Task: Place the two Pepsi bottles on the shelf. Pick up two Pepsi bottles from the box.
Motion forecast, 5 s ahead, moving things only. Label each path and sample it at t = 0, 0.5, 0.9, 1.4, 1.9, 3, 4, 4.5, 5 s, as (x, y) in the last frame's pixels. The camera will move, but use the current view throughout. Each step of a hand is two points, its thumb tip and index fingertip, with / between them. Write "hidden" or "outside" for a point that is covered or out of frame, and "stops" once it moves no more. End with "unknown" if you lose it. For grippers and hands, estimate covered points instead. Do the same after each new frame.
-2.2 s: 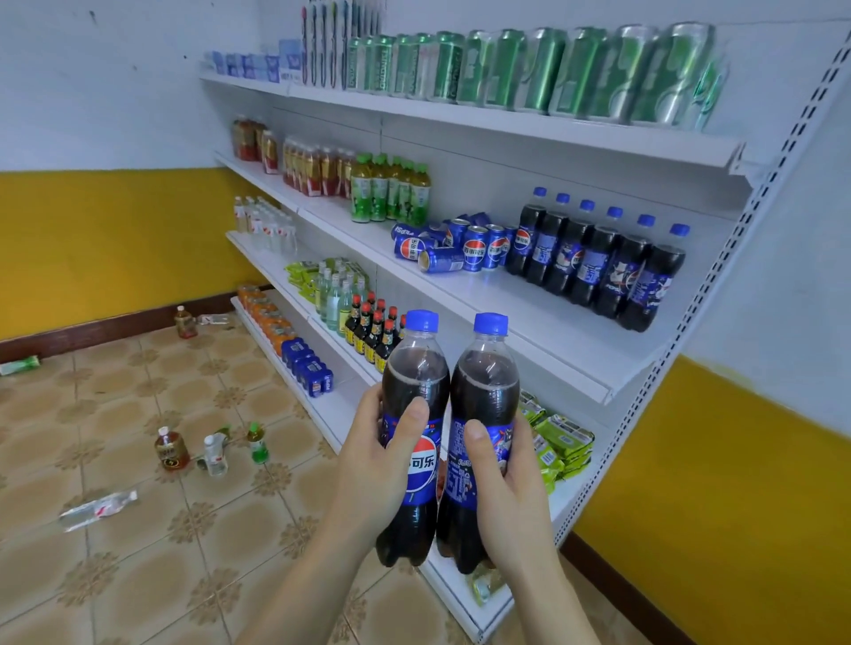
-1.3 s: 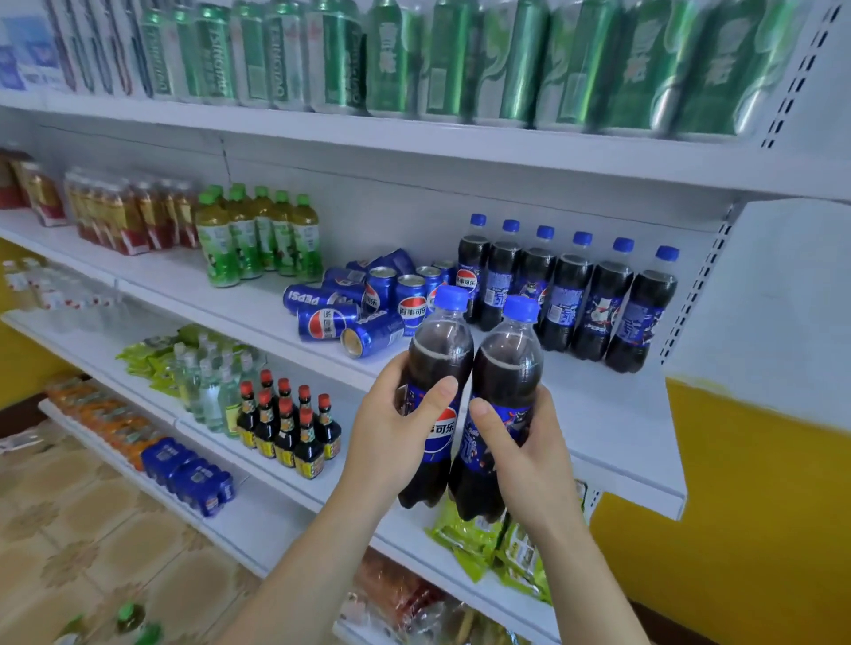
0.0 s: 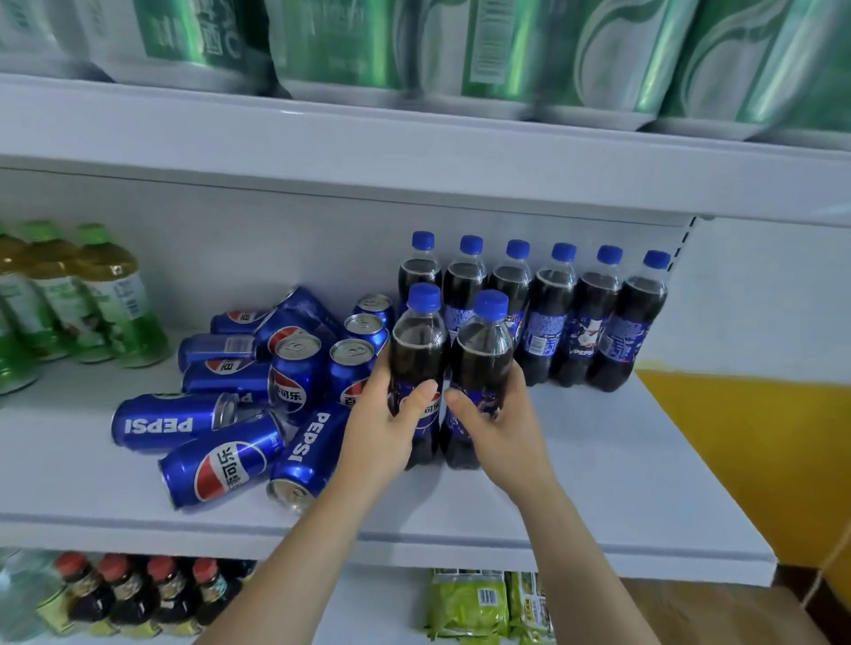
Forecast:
Pepsi bottle with blue cap: (418, 372) (418, 376) (420, 357) (418, 334) (419, 328) (424, 325) hidden hidden hidden
Pepsi bottle with blue cap: (477, 379) (477, 381) (474, 364) (467, 339) (467, 333) (472, 331) hidden hidden hidden
left hand: (432, 385)/(418, 343) (425, 439)/(398, 408) (428, 420)/(408, 401) (428, 401)/(405, 374) (432, 398)/(403, 362) (475, 375)/(471, 359) outside unknown
right hand: (450, 394)/(476, 361) (454, 445)/(493, 376) (453, 425)/(482, 398) (450, 396)/(473, 381) (449, 389)/(472, 375) (510, 374)/(528, 347) outside unknown

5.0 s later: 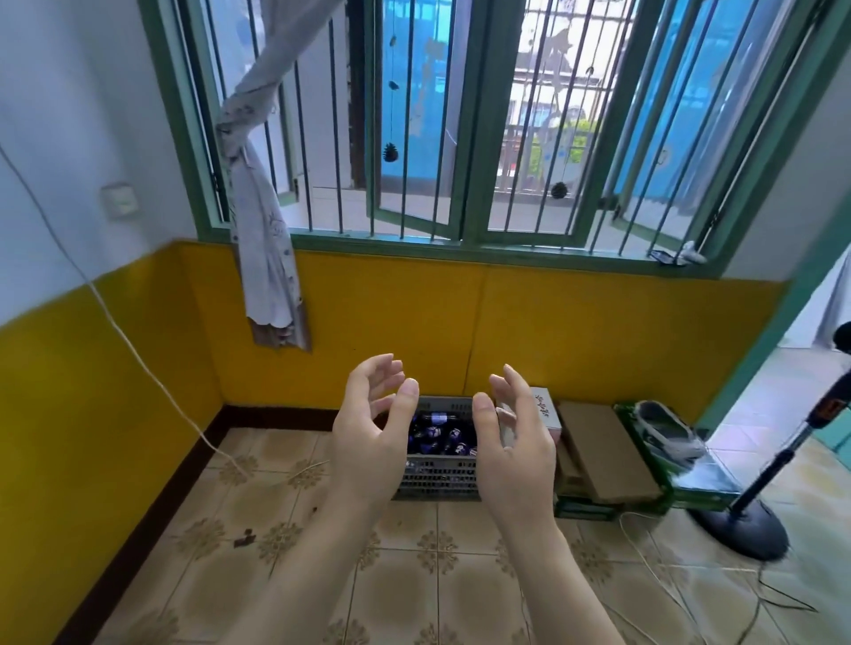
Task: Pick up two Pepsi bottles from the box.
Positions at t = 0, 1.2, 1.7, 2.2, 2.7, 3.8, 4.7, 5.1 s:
left hand: (413, 383)/(394, 354) (404, 293)/(401, 287) (425, 290)/(423, 287) (417, 311)/(415, 310) (424, 372)/(418, 373) (427, 437)/(420, 436) (428, 403)/(421, 399) (426, 411)/(420, 411)
right hand: (483, 395)/(505, 363) (448, 299)/(462, 296) (467, 292)/(477, 292) (451, 312)/(460, 309) (444, 370)/(452, 365) (438, 425)/(441, 413) stops

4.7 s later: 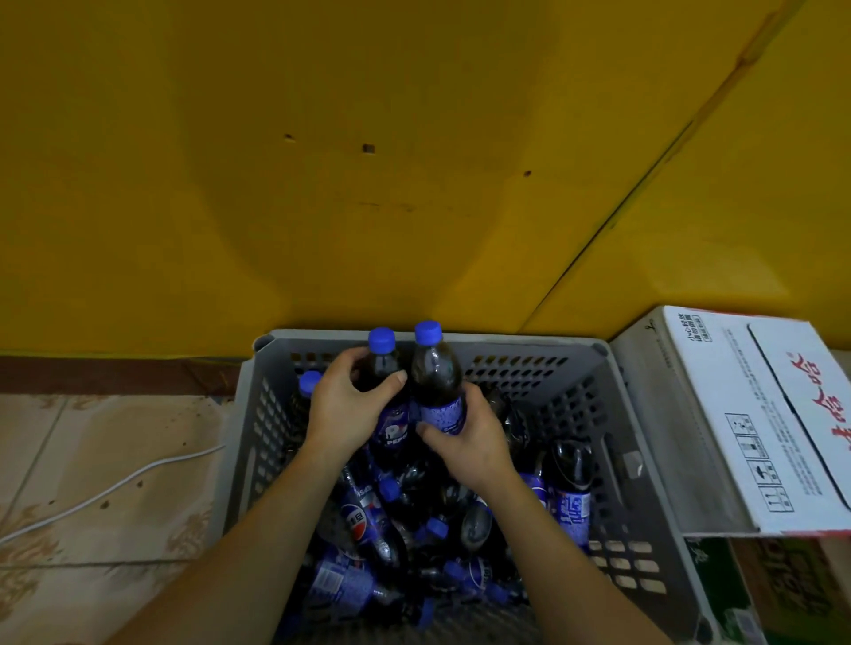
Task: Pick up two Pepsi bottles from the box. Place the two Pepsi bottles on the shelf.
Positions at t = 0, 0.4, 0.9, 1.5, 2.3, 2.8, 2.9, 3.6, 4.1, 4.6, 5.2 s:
Pepsi bottle with blue cap: (384, 396) (382, 412) (395, 415) (419, 386) hidden hidden hidden hidden hidden hidden hidden
Pepsi bottle with blue cap: (437, 392) (433, 393) (448, 397) (474, 392) hidden hidden hidden hidden hidden hidden hidden
left hand: (401, 370)/(373, 344) (391, 389)/(370, 376) (404, 434)/(380, 387) (417, 374)/(417, 347) unknown
right hand: (421, 424)/(443, 386) (411, 422)/(434, 390) (419, 429)/(445, 395) (477, 379)/(492, 365) unknown

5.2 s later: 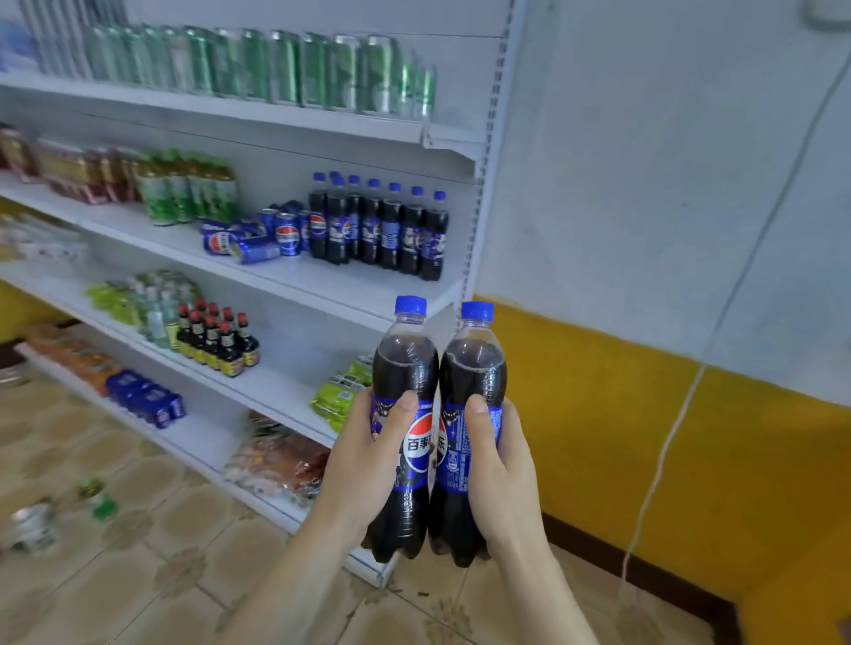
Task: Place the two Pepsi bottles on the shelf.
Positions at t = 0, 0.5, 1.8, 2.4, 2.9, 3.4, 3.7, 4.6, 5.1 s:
Pepsi bottle with blue cap: (403, 430) (313, 364) (286, 215) (296, 205) (305, 211) (320, 219) (331, 217) (344, 217) (345, 218)
Pepsi bottle with blue cap: (468, 434) (359, 352) (299, 208) (300, 201) (304, 203) (320, 212) (333, 212) (352, 214) (356, 216)
left hand: (411, 394)/(414, 380) (325, 342)/(321, 341) (303, 223)/(301, 214) (316, 223)/(316, 208) (321, 237)/(323, 223) (325, 258)/(319, 254) (332, 257)/(331, 253) (341, 260)/(345, 257) (341, 262)/(343, 258)
right hand: (467, 400)/(457, 389) (359, 353)/(369, 337) (310, 231)/(333, 222) (322, 231)/(343, 221) (328, 235)/(350, 223) (332, 261)/(359, 246) (342, 258)/(366, 252) (359, 258)/(379, 254) (362, 259)/(387, 252)

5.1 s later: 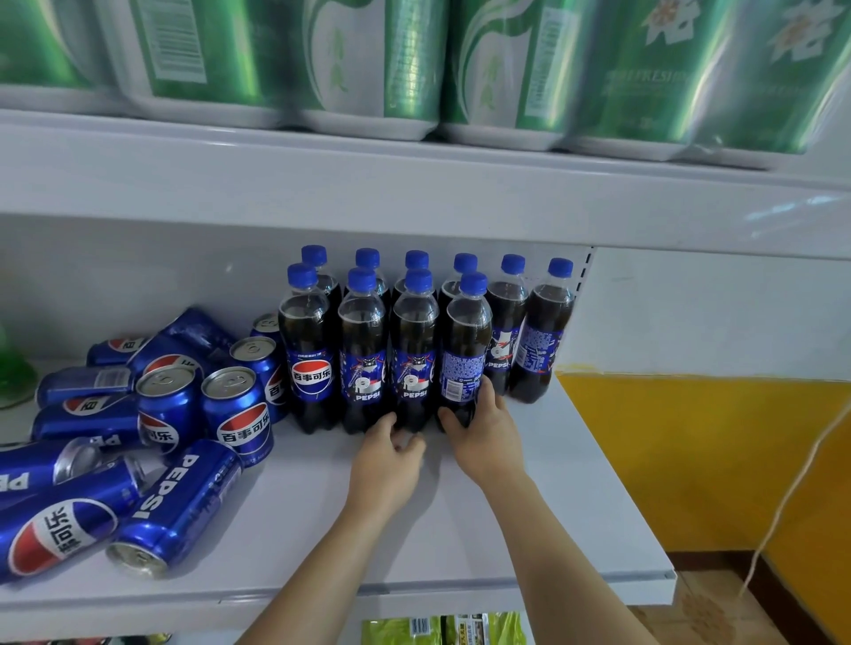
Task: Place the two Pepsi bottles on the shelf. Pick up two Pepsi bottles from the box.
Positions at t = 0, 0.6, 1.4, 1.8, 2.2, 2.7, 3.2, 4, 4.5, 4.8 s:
left hand: (415, 437)/(392, 412) (425, 414)/(408, 403) (612, 434)/(604, 411) (841, 567)/(818, 524) outside unknown
right hand: (442, 410)/(473, 377) (459, 404)/(486, 377) (697, 444)/(740, 407) outside unknown

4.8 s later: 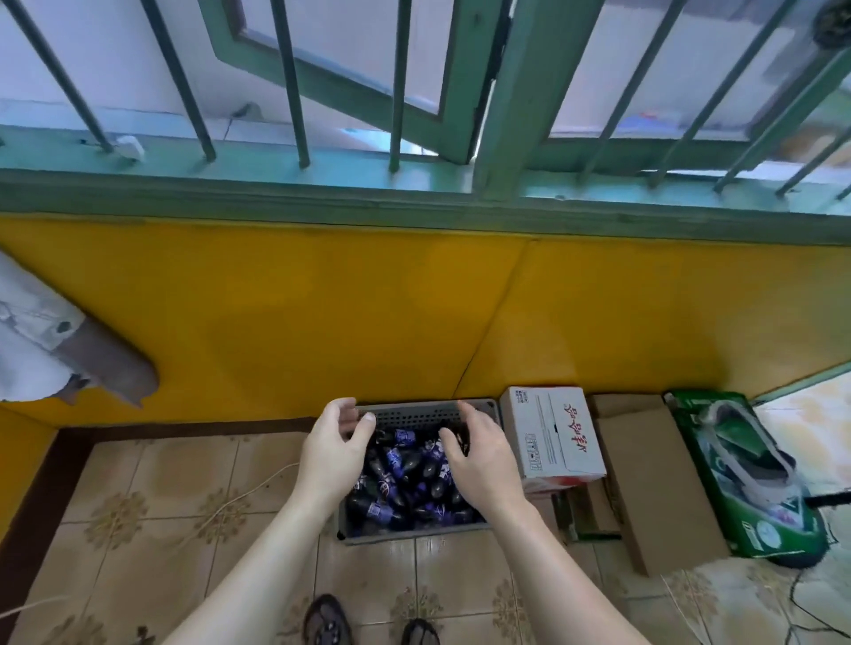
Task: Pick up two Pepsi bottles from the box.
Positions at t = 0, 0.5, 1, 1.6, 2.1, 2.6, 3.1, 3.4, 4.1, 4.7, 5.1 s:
Pepsi bottle with blue cap: (395, 461) (395, 461) (395, 460) (395, 459) (401, 461) (393, 464) (396, 469) (394, 468) (400, 439) (410, 395) (420, 333)
Pepsi bottle with blue cap: (435, 448) (435, 448) (435, 448) (431, 446) (434, 455) (431, 455) (421, 461) (419, 462) (422, 438) (444, 399) (474, 346)
left hand: (369, 411)/(356, 396) (373, 415)/(363, 406) (409, 454)/(395, 437) (414, 471)/(409, 449) (415, 464)/(406, 451) (401, 448)/(394, 448) (402, 469)/(393, 443) (401, 470)/(388, 452) (400, 428)/(402, 418) (408, 374)/(411, 363) (424, 293)/(425, 285)
right hand: (446, 426)/(461, 396) (427, 436)/(437, 414) (427, 472)/(426, 440) (434, 480)/(419, 454) (441, 475)/(428, 450) (418, 457)/(427, 441) (409, 466)/(419, 446) (408, 469)/(419, 448) (426, 429)/(425, 419) (457, 380)/(454, 367) (499, 309)/(485, 294)

